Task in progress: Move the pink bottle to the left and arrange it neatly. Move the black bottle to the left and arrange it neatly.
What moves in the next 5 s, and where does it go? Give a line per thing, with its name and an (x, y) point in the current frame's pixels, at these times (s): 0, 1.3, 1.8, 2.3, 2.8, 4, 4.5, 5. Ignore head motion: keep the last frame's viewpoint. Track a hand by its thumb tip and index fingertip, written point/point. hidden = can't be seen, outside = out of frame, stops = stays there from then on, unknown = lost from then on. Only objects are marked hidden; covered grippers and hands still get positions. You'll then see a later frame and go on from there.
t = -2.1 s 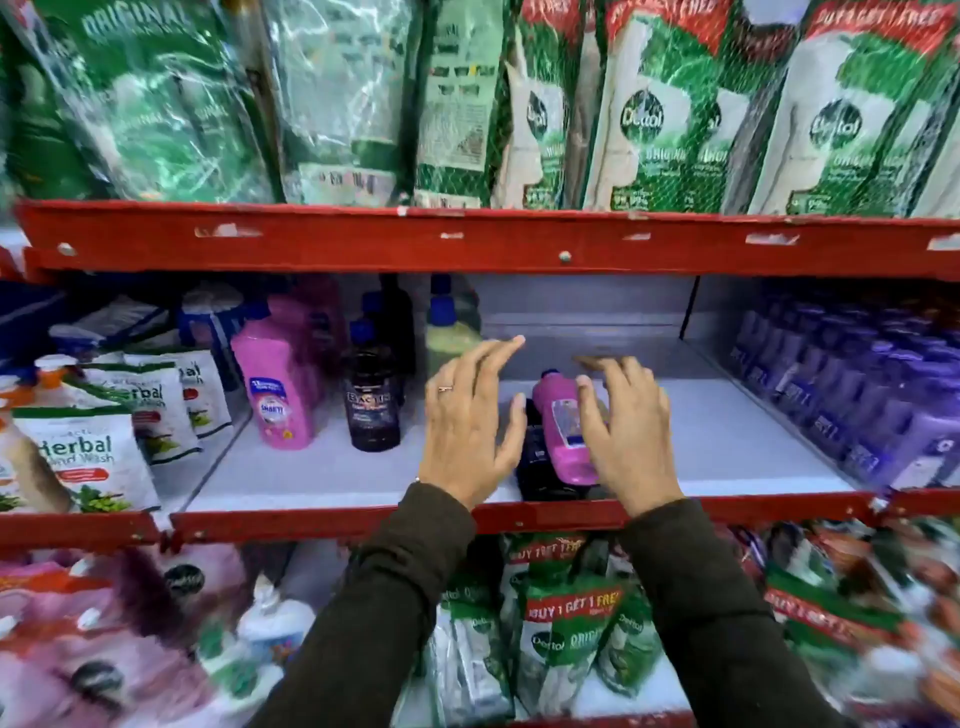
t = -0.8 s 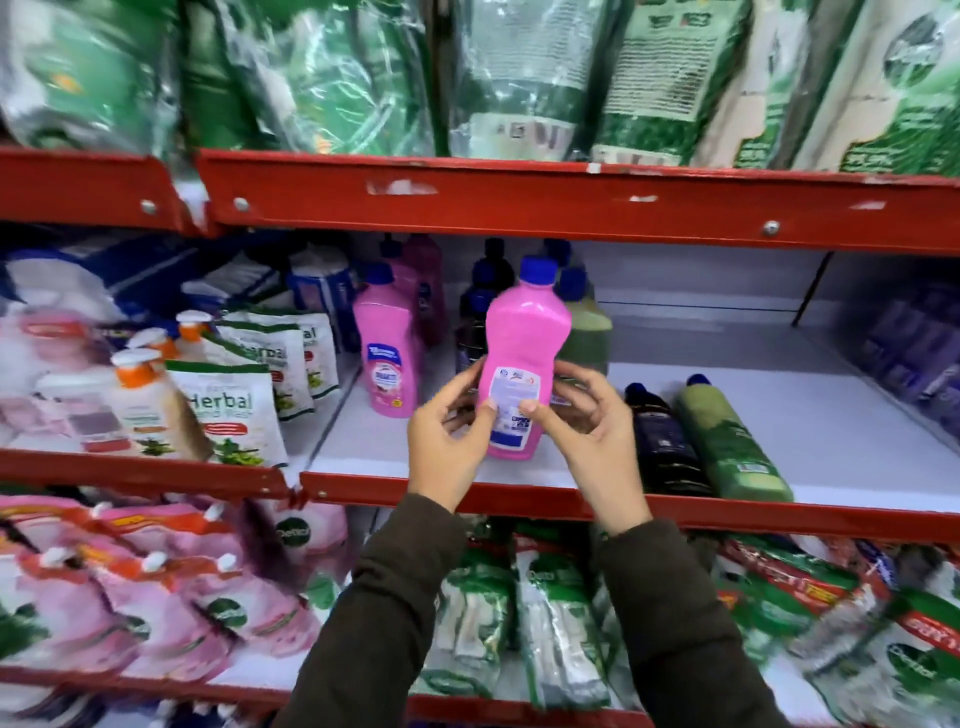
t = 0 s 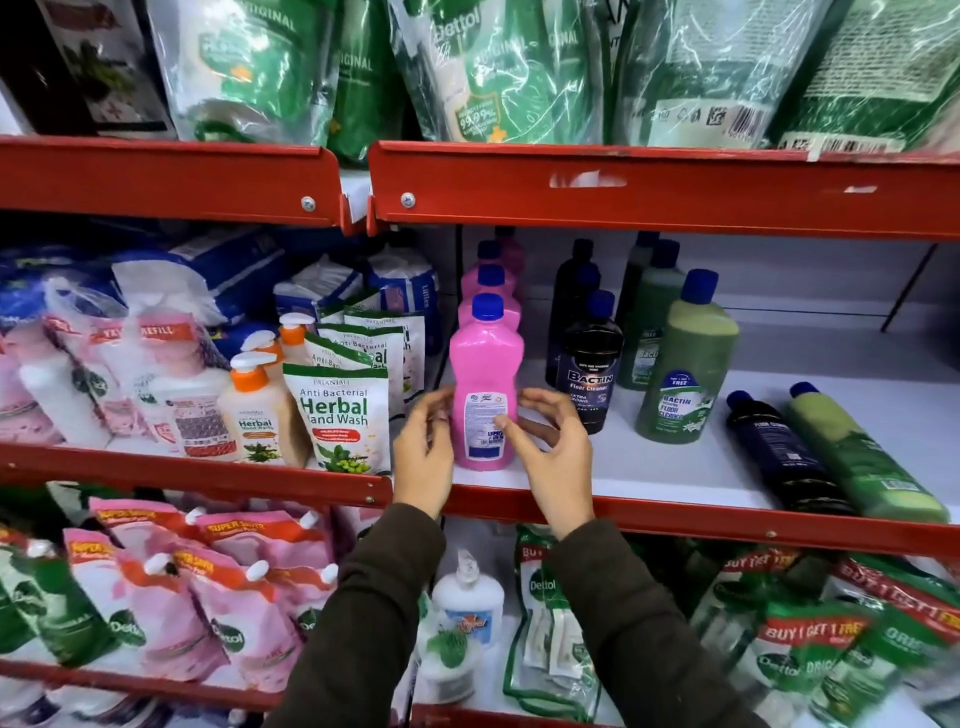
black bottle with blue cap: (785, 456) (785, 456) (782, 453) (804, 419) (675, 410) (597, 405) stops
left hand: (442, 418)/(455, 392) (534, 441)/(502, 402) (782, 448)/(744, 466) (804, 459)/(764, 416) (670, 450)/(639, 402) (578, 461)/(568, 413) (585, 458)/(557, 406) (811, 446)/(790, 412)
right hand: (503, 420)/(521, 398) (625, 439)/(626, 406) (833, 465)/(819, 443) (817, 453)/(799, 429) (693, 453)/(686, 416) (620, 441)/(609, 416) (649, 439)/(645, 402) (905, 454)/(890, 445)

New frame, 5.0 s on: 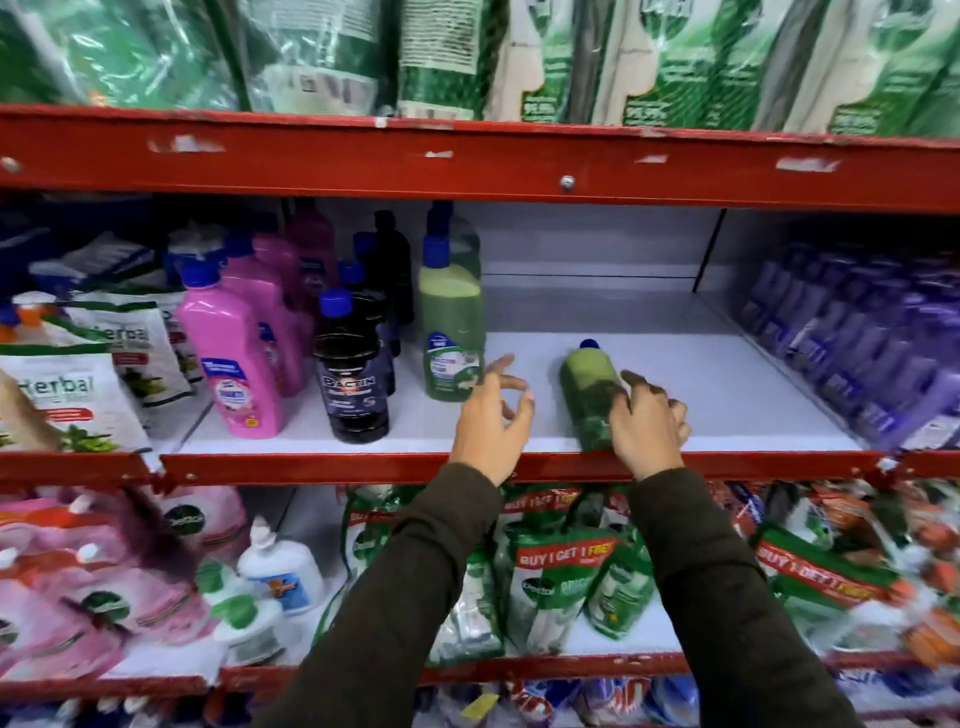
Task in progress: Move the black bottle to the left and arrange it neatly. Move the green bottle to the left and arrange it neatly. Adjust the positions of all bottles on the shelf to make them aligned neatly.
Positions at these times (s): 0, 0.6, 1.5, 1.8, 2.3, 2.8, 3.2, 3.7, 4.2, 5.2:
black bottle with blue cap: (351, 371) (351, 371) (351, 371) (351, 371) (351, 371) (351, 371) (351, 371) (338, 382) (329, 386) (329, 386)
green bottle with blue cap: (595, 396) (589, 360) (474, 360) (465, 360) (457, 359) (455, 371) stops
left hand: (527, 393)/(519, 364) (568, 413)/(555, 385) (451, 416)/(430, 364) (434, 436)/(433, 378) (389, 376)/(420, 354) (371, 401)/(396, 367) (263, 360)/(298, 340) (239, 385)/(299, 356) (139, 376)/(162, 348) (249, 427)/(258, 383)
right hand: (622, 395)/(624, 389) (594, 413)/(607, 380) (492, 427)/(489, 390) (491, 408)/(481, 386) (515, 379)/(495, 355) (506, 409)/(507, 376) (362, 403)/(379, 368) (361, 410)/(364, 373) (245, 397)/(249, 366) (369, 434)/(386, 400)

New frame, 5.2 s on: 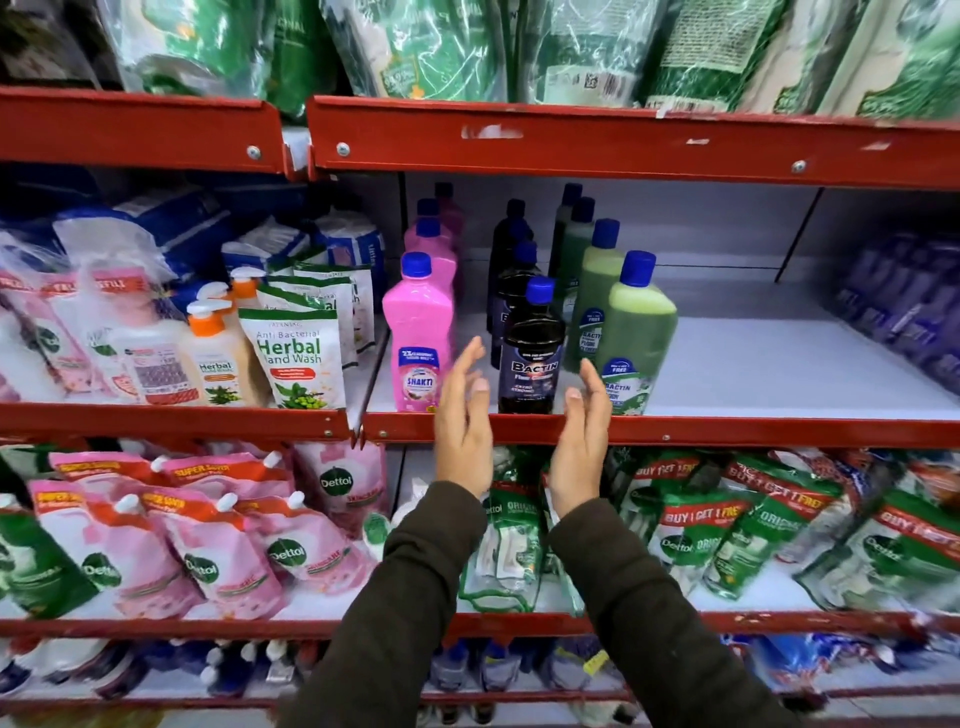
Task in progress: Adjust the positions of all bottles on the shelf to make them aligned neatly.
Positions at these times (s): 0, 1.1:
left hand: (479, 381)/(480, 344) (644, 341)/(636, 295)
right hand: (571, 392)/(577, 363) (720, 338)/(731, 297)

